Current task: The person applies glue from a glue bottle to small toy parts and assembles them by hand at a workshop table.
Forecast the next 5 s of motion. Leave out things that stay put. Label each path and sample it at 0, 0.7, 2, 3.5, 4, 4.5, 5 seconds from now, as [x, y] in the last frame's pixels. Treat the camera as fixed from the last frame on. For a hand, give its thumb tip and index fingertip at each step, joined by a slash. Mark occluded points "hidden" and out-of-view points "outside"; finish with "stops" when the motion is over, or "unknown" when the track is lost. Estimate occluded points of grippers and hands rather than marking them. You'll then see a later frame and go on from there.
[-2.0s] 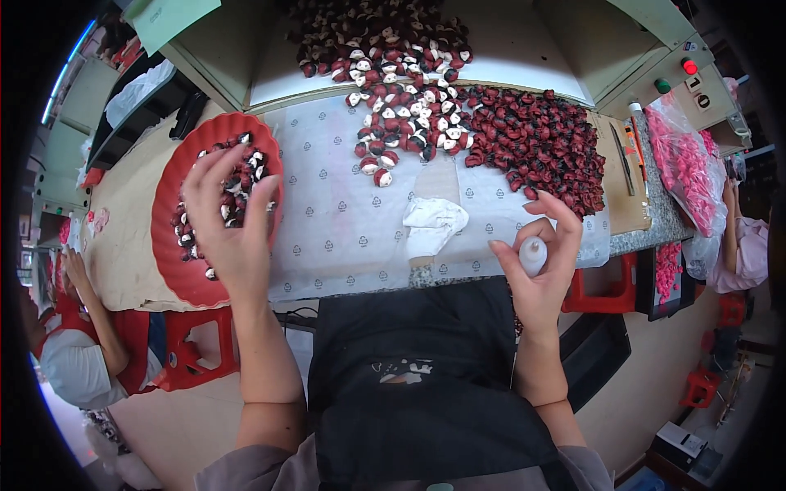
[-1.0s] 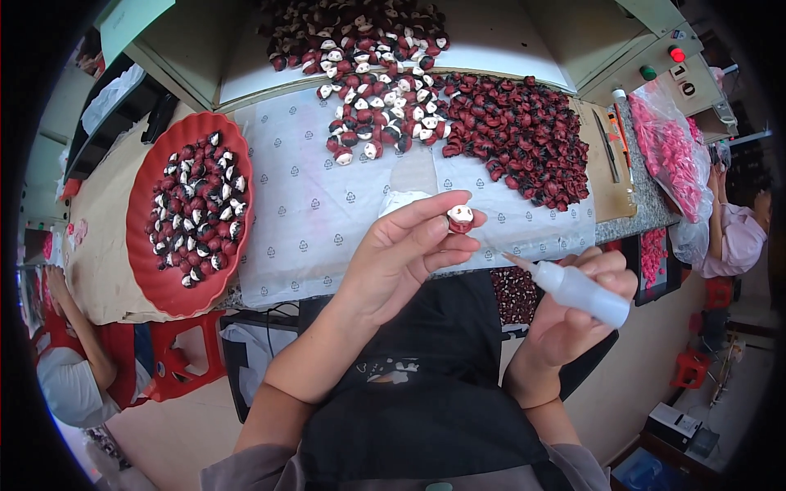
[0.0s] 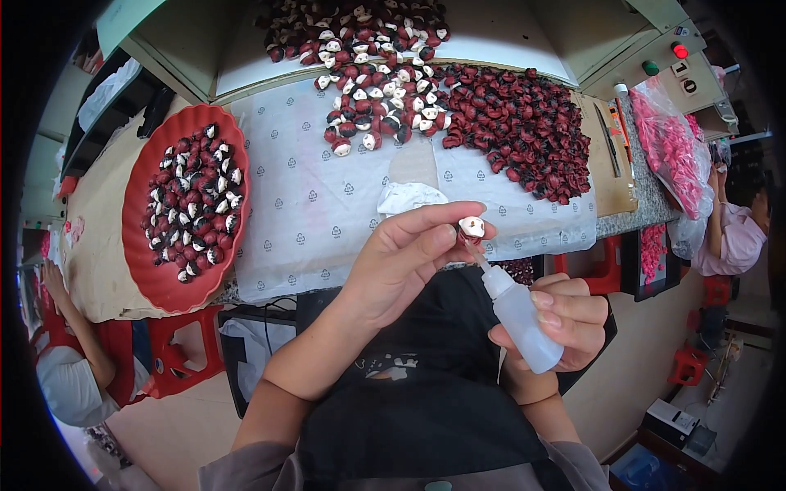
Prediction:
translucent glue bottle: [521, 319] [524, 323] [513, 190] [501, 278] [543, 243] [517, 258] [486, 277]
white-faced red doll head: [470, 230] [465, 225] [365, 151] [464, 213] [475, 230] [467, 211] [448, 229]
dark red and black toy cap: hidden hidden [492, 174] [473, 216] [475, 235] [472, 215] [456, 227]
left hand: [444, 230]/[476, 205] [440, 224]/[468, 197] [337, 161]/[362, 132] [456, 229]/[457, 201] [459, 239]/[466, 211] [462, 236]/[464, 193] [446, 240]/[455, 210]
right hand: [477, 337]/[544, 320] [482, 344]/[544, 323] [499, 186]/[511, 175] [466, 231]/[485, 213] [487, 240]/[494, 222] [469, 226]/[484, 211] [454, 246]/[467, 221]

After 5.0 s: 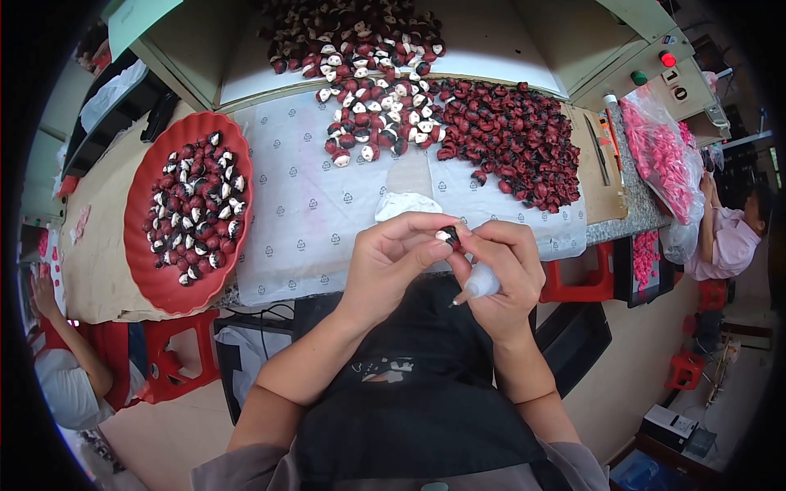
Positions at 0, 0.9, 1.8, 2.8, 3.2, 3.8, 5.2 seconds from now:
translucent glue bottle: [480, 282] [515, 247] [532, 322] [512, 325] [513, 325] [513, 316] [462, 271]
white-faced red doll head: [341, 158] [390, 179] [466, 233] [468, 243] [464, 240] [458, 236] [440, 155]
left hand: [442, 248]/[451, 219] [394, 186]/[394, 159] [441, 233]/[467, 211] [442, 241]/[470, 220] unknown
right hand: [450, 253]/[463, 230] [500, 263]/[516, 226] [496, 345]/[559, 317] [472, 335]/[530, 322] [474, 337]/[532, 321] [476, 326]/[531, 315] [423, 273]/[423, 251]

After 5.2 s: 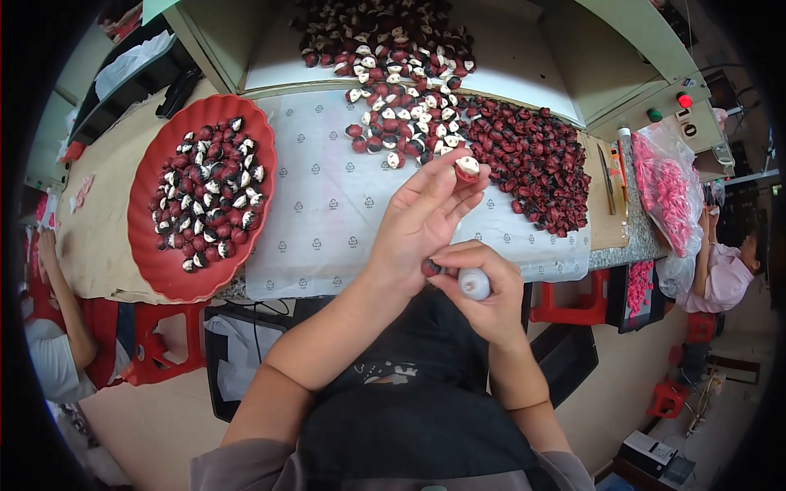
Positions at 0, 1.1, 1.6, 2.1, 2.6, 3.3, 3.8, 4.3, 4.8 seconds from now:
translucent glue bottle: [473, 284] [508, 280] [546, 275] [534, 262] [511, 298] [493, 286] [539, 265] [537, 257] [545, 262]
white-faced red doll head: [467, 169] [480, 229] [493, 247] [483, 248] [477, 252] [430, 235] hidden hidden hidden
white-faced red doll head: [354, 130] [354, 130] [354, 130] [354, 130] [354, 130] [354, 130] [354, 130] [366, 98] [441, 193]
dark red and black toy cap: [430, 268] [485, 232] [494, 254] [485, 252] [484, 255] hidden hidden hidden hidden
left hand: [439, 174]/[458, 153] [471, 239]/[480, 216] [477, 259]/[486, 236] [471, 259]/[482, 241] [472, 261]/[473, 233] [426, 248]/[431, 223] [302, 159]/[301, 120] [366, 131]/[369, 121] [435, 202]/[445, 172]
right hand: [434, 282]/[437, 261] [485, 243]/[501, 229] [498, 264]/[509, 249] [491, 256]/[498, 247] [480, 268]/[501, 246] [468, 268]/[487, 239] [515, 267]/[545, 240] [524, 263]/[535, 237] [546, 277]/[562, 237]

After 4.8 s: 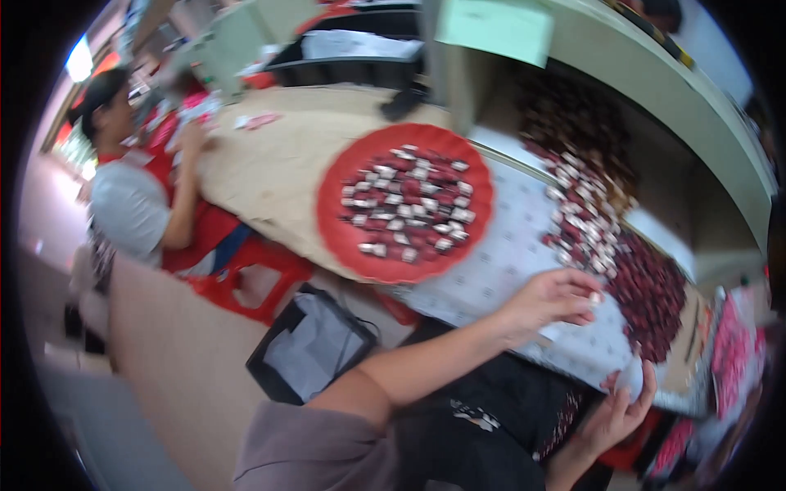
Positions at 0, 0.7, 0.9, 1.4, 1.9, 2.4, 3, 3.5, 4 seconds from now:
translucent glue bottle: [630, 378] [616, 422] [602, 420] [601, 416] [598, 421] [602, 418] [602, 417] [602, 419] [627, 360]
white-faced red doll head: [594, 298] [602, 343] [602, 346] [603, 351] [601, 349] [602, 347] [601, 346] [599, 349] [566, 273]
left hand: [589, 303]/[600, 285] [583, 335]/[603, 329] [582, 338]/[604, 333] [586, 343]/[604, 340] [584, 339]/[602, 337] [585, 337]/[601, 339] [585, 335]/[602, 337] [582, 339]/[600, 340] [544, 271]/[562, 265]
right hand: [627, 388]/[648, 364] [599, 436]/[632, 426] [570, 426]/[616, 425] [569, 424]/[613, 422] [565, 426]/[612, 424] [570, 423]/[614, 423] [570, 424]/[614, 423] [576, 420]/[617, 424] [619, 366]/[640, 357]

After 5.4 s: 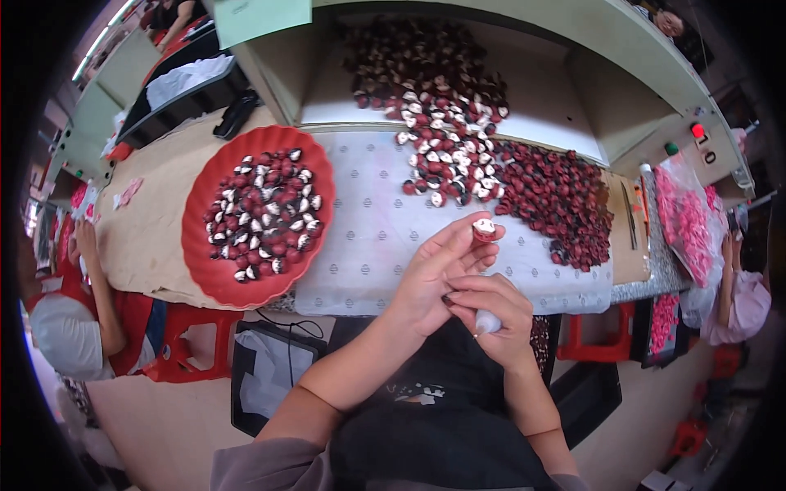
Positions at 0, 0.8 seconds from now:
translucent glue bottle: [486, 322] [529, 310]
white-faced red doll head: [484, 230] [507, 264]
dark red and black toy cap: [448, 298] [512, 268]
left hand: [459, 229]/[482, 212] [495, 269]/[508, 250]
right hand: [454, 307]/[461, 294] [503, 280]/[522, 260]

